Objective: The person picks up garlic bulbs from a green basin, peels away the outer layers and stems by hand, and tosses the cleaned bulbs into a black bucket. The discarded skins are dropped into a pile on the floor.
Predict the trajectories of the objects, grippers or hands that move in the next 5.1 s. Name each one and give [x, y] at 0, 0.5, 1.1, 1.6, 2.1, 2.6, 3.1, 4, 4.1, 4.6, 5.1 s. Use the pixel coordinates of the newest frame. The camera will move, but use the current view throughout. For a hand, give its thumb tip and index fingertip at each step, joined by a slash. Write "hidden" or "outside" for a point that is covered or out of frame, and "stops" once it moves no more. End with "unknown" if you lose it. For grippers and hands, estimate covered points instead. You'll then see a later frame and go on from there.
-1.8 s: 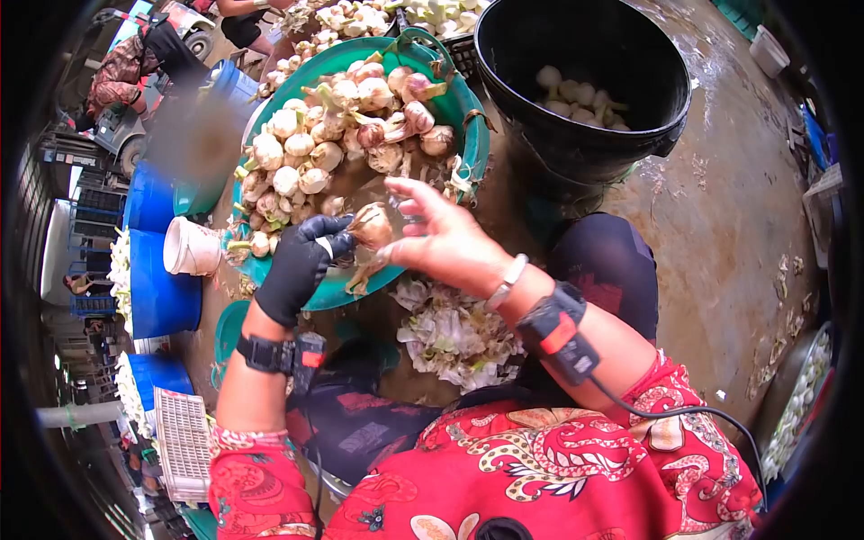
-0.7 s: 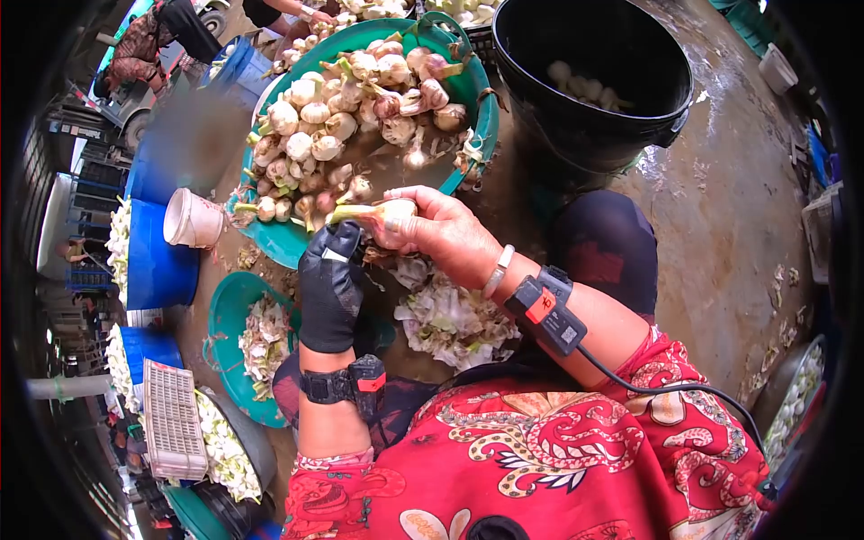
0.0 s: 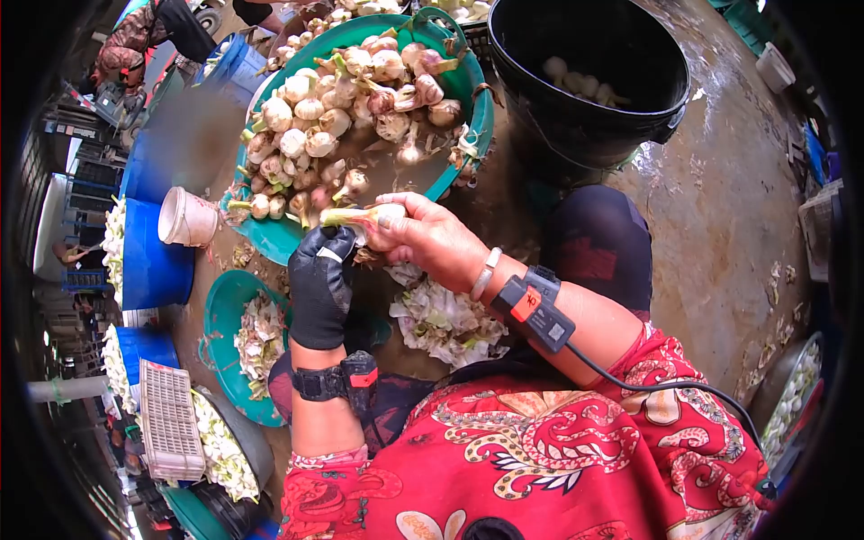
tan garlic bulb with thick stem: [383, 227] [393, 245] [396, 258] [296, 233] [559, 40] hidden hidden hidden hidden hidden hidden
pink-necked garlic bulb: hidden hidden hidden hidden hidden hidden hidden hidden hidden [412, 152] [390, 160]
garlic stalk scrap with skin: [367, 232] [367, 232] [367, 232] [367, 232] [367, 232] [367, 232] [367, 232] [367, 232] [378, 238] [441, 272] hidden
left hand: [346, 235]/[357, 226] [356, 245]/[361, 231] [366, 254]/[365, 242] [273, 251]/[285, 243] [334, 209]/[329, 191] [333, 184]/[331, 181] [340, 270]/[343, 255] [411, 194]/[411, 170] [422, 185]/[421, 166] [451, 277]/[459, 252] [386, 188]/[374, 162]
right hand: [384, 221]/[371, 210] [384, 223]/[372, 235] [379, 222]/[367, 226] [405, 229]/[404, 215] [559, 66]/[501, 84] [422, 156]/[419, 153] [418, 157]/[418, 153] [490, 115]/[486, 110] [498, 107]/[493, 104] [500, 111]/[496, 107] [457, 133]/[457, 129]

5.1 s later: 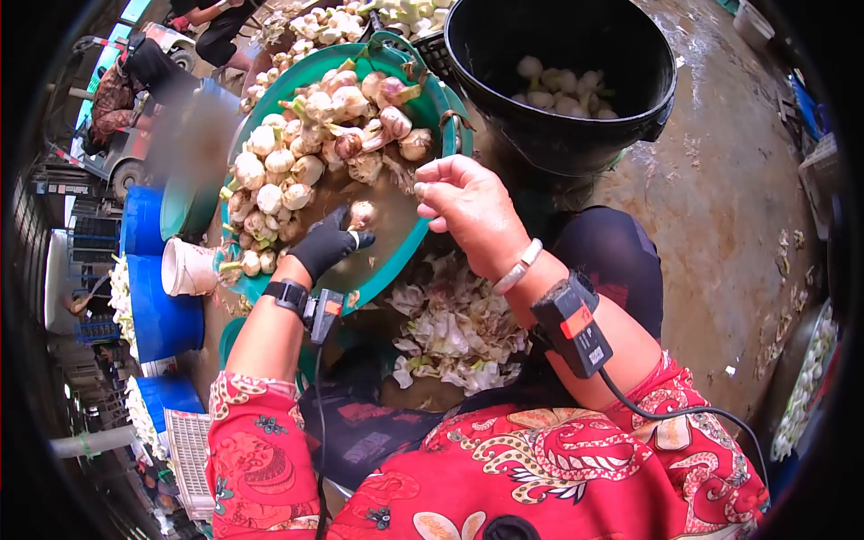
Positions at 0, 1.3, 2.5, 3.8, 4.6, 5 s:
pink-necked garlic bulb: [362, 213] [345, 318] [348, 316] [313, 328] hidden hidden
white garlic bulb with thick stem: hidden [323, 289] [323, 289] [323, 289] [373, 233] [363, 288]
left hand: [366, 236]/[352, 208] [342, 305]/[345, 284] [333, 308]/[343, 289] [286, 314]/[306, 286] [354, 265]/[354, 252] [327, 294]/[338, 280]
right hand: [419, 188]/[420, 180] [358, 287]/[359, 270] [354, 289]/[342, 258] [384, 337]/[347, 289] [407, 200]/[403, 195] [357, 305]/[338, 243]

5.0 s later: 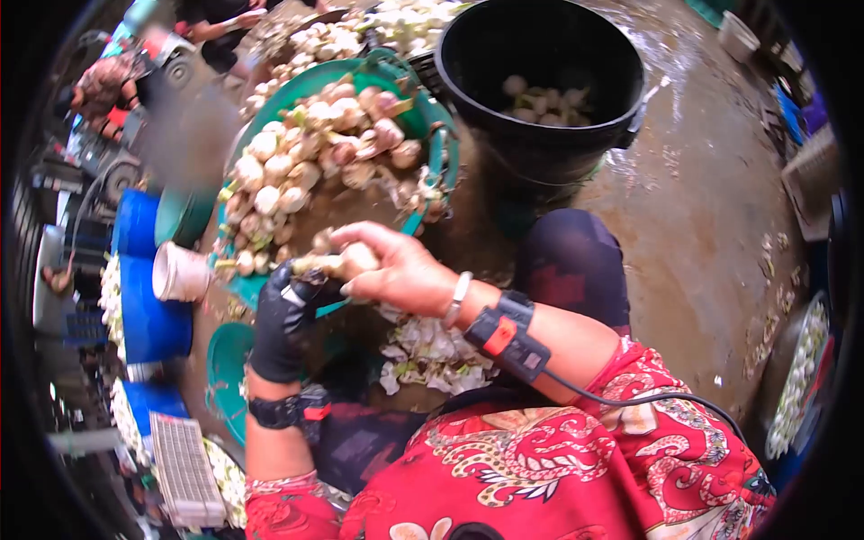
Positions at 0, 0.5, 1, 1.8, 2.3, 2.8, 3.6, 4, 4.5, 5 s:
white garlic bulb with thick stem: [356, 262] [348, 288] [350, 295] [363, 300] [358, 277] [330, 312] [499, 74] hidden hidden hidden
small cream garlic bulb: [323, 240] [323, 240] [323, 240] [323, 240] [323, 240] [323, 240] [323, 240] [322, 255] [332, 273] [338, 306]
left hand: [322, 276]/[332, 266] [330, 295]/[335, 276] [334, 295]/[337, 273] [339, 315]/[348, 301] [340, 307]/[330, 279] [330, 304]/[325, 283] [291, 275]/[286, 265] [325, 263]/[324, 247] [338, 285]/[335, 256] [351, 312]/[340, 282]
right hand: [349, 289]/[333, 233] [350, 284]/[340, 258] [348, 261]/[347, 285] [355, 285]/[358, 290] [351, 296]/[345, 247] [358, 254]/[351, 261] [467, 125]/[445, 133] [399, 187]/[387, 181] [347, 270]/[341, 263] [356, 292]/[351, 284]

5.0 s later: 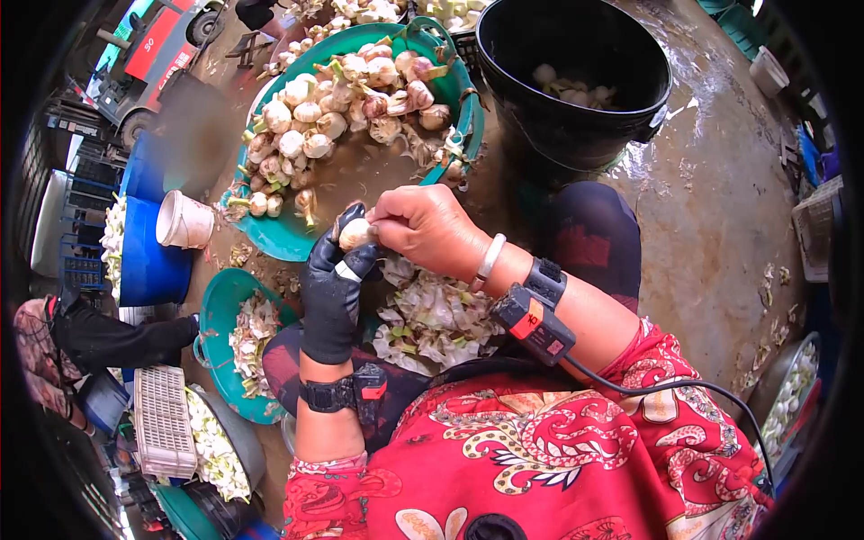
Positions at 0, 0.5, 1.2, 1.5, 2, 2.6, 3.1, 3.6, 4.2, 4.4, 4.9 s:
small cream garlic bulb: [356, 235] [413, 245] [342, 296] [320, 318] [297, 330] [179, 385] hidden hidden hidden hidden hidden
small pink garlic bulb: [349, 206] [349, 206] [349, 206] [349, 206] [349, 206] [349, 206] [349, 206] [368, 186] [348, 224] [350, 220] [364, 241]
left hand: [368, 242]/[361, 214] [416, 257]/[412, 224] [375, 295]/[360, 246] [355, 306]/[336, 262] [317, 314]/[315, 276] [194, 368]/[183, 350] [310, 223]/[301, 186] [348, 187]/[353, 187] [325, 225]/[333, 216] [323, 227]/[329, 217] [339, 241]/[333, 211]
right hand: [377, 223]/[373, 215] [432, 227]/[432, 230] [375, 283]/[377, 272] [360, 292]/[361, 288] [328, 297]/[329, 294] [378, 288]/[393, 292] [398, 144]/[395, 142] [384, 147]/[386, 138] [348, 251]/[343, 211] [346, 235]/[343, 204] [356, 215]/[357, 237]

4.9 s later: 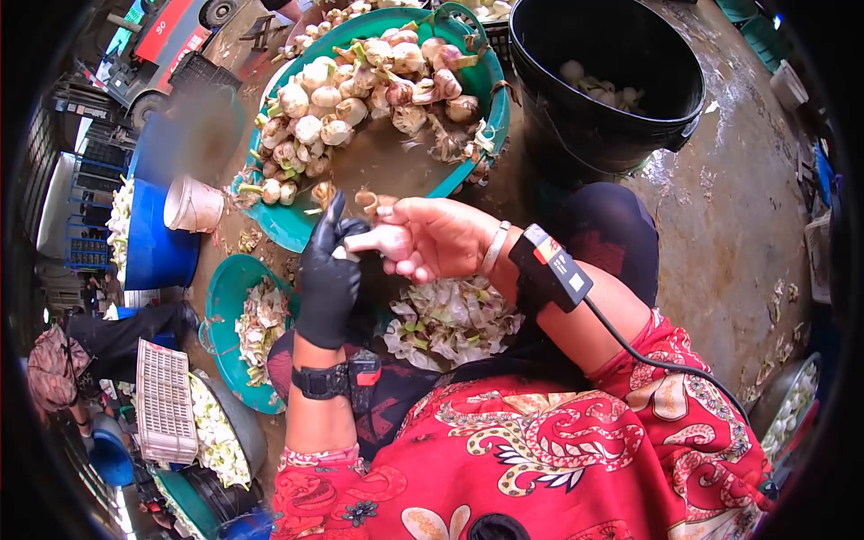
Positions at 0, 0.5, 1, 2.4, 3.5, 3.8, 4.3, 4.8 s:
small pink garlic bulb: [391, 242] [349, 229] [210, 316] hidden hidden hidden hidden hidden
brownish garlic bulb with long stem: [324, 194] [324, 194] [324, 194] [312, 180] [393, 188] [394, 190] [408, 217] [348, 201]
left hand: [361, 238]/[355, 205] [337, 240]/[345, 226] [194, 327]/[199, 317] [317, 198]/[305, 192] [356, 189]/[370, 185] [358, 197]/[367, 182] [356, 234]/[366, 221] [315, 205]/[324, 190]
right hand: [382, 212]/[382, 236] [409, 156]/[389, 158] [422, 171]/[421, 175] [421, 170]/[416, 168] [394, 170]/[388, 183] [380, 200]/[381, 170] [397, 194]/[389, 219] [424, 284]/[412, 273]

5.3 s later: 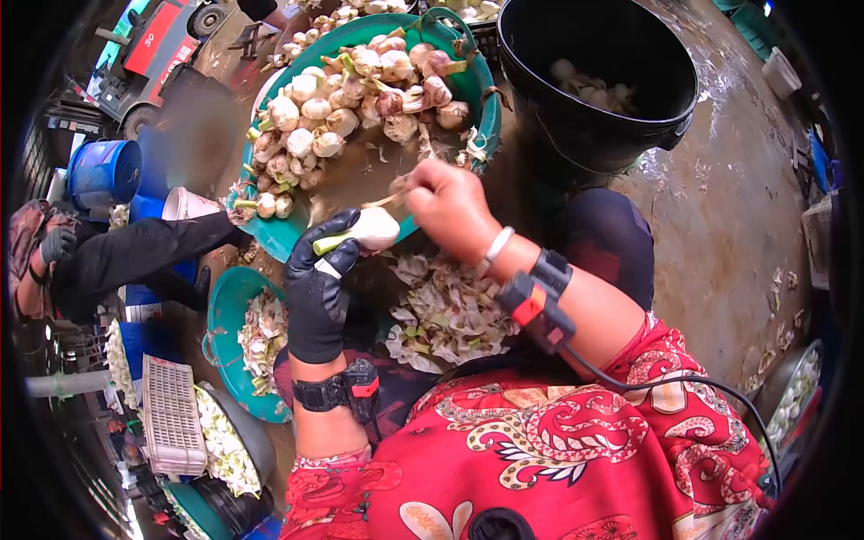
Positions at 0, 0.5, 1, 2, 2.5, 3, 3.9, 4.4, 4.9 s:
brownish garlic bulb with long stem: [374, 228] [385, 243] [339, 238] [376, 210] [589, 29] hidden hidden hidden hidden
small white garlic bulb with thin stem: hidden hidden hidden hidden hidden hidden [373, 232] [230, 334] hidden
left hand: [351, 244]/[345, 215] [368, 253]/[365, 227] [305, 239]/[316, 228] [349, 231]/[358, 218] [308, 210]/[308, 198] [311, 235]/[304, 233] [358, 244]/[353, 213] [221, 341]/[219, 326] [256, 279]/[257, 259]
right hand: [415, 196]/[413, 191] [390, 241]/[396, 231] [400, 282]/[393, 241] [420, 192]/[424, 191] [553, 61]/[510, 63] [450, 121]/[444, 123] [374, 228]/[364, 223] [405, 185]/[398, 172] [447, 132]/[438, 120]

